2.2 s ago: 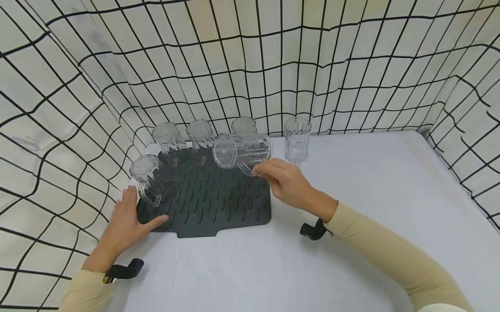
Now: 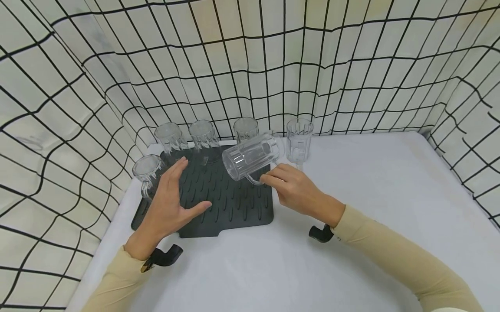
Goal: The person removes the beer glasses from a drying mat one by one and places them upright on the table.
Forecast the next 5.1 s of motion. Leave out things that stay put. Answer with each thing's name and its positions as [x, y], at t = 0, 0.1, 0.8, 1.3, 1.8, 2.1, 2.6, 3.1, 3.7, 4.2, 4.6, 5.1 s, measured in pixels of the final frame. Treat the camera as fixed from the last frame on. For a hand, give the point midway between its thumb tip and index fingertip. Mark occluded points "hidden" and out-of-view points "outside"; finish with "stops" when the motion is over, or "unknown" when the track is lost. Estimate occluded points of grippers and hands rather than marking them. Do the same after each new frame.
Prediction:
clear beer mug: [252, 156] [252, 157] [251, 163] [251, 165] [251, 165] [251, 165] [250, 166] [249, 167] [248, 166] [249, 164] stops
left hand: [187, 181] [190, 179] [207, 174] [222, 174] [225, 174] [227, 175] [227, 176] [225, 178] [223, 177] [223, 175] stops
right hand: [258, 180] [258, 181] [257, 186] [254, 190] [255, 189] [255, 188] [256, 190] [252, 192] [260, 178] [272, 167] [273, 168] [264, 176]

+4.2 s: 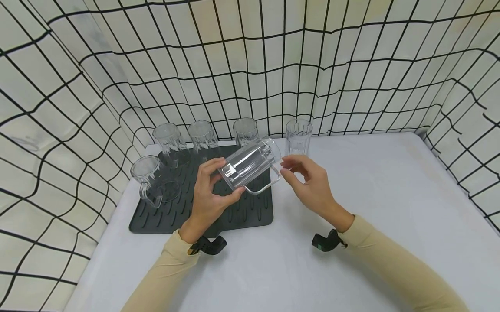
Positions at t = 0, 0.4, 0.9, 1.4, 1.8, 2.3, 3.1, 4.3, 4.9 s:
clear beer mug: [249, 165] [249, 163] [252, 162] [254, 163] [256, 163] [258, 162] [257, 163] [271, 153] [282, 139]
left hand: [224, 176] [224, 175] [227, 174] [229, 176] [230, 176] [233, 177] [221, 172] [169, 166] [148, 171]
right hand: [273, 167] [273, 168] [264, 177] [269, 172] [273, 173] [276, 173] [277, 174] [286, 167] [296, 159]

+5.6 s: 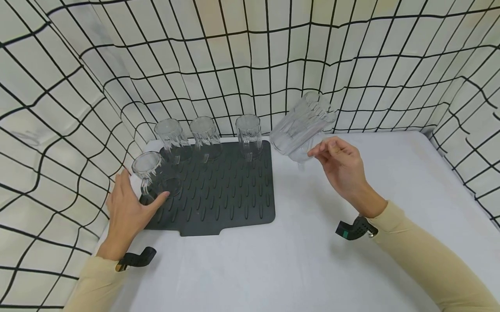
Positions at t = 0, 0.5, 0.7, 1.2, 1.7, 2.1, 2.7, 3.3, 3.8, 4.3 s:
clear beer mug: [302, 125] [320, 115] [328, 112] [343, 113] [351, 117] [351, 121] [343, 130] [334, 137] [329, 139] [328, 140]
left hand: [139, 181] [142, 192] [145, 197] [149, 204] stops
right hand: [314, 146] [329, 137] [335, 136] [348, 136] [352, 137] [351, 139] [341, 144] [331, 148] [327, 149] [325, 149]

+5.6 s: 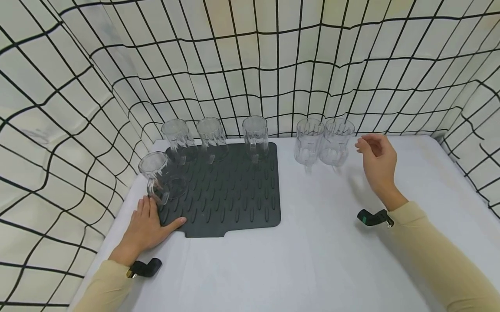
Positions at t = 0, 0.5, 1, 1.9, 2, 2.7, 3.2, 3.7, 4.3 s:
right hand: [350, 139] [329, 142] [299, 153] [249, 170] [243, 172] [206, 178] [186, 183] [166, 193] [158, 199]

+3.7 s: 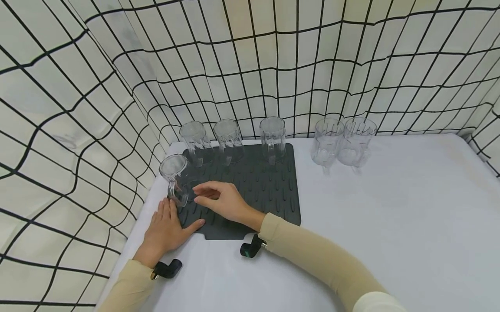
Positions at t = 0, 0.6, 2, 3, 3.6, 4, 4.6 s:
clear beer mug: [180, 177] [180, 177] [180, 176] [180, 177] [181, 175] [185, 172] [196, 168]
right hand: [186, 195] [178, 201] [168, 200] [166, 201] [170, 198] [174, 197] [188, 192]

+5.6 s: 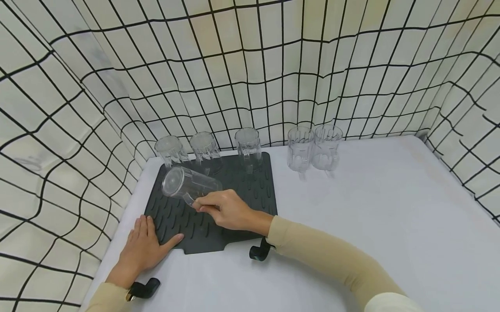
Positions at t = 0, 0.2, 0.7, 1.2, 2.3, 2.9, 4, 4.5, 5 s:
clear beer mug: [191, 185] [197, 185] [207, 184] [218, 182] [231, 176] [241, 172] [257, 173] [259, 175] [259, 177]
right hand: [188, 207] [194, 206] [206, 203] [216, 201] [230, 195] [241, 193] [256, 197] [257, 201] [260, 201]

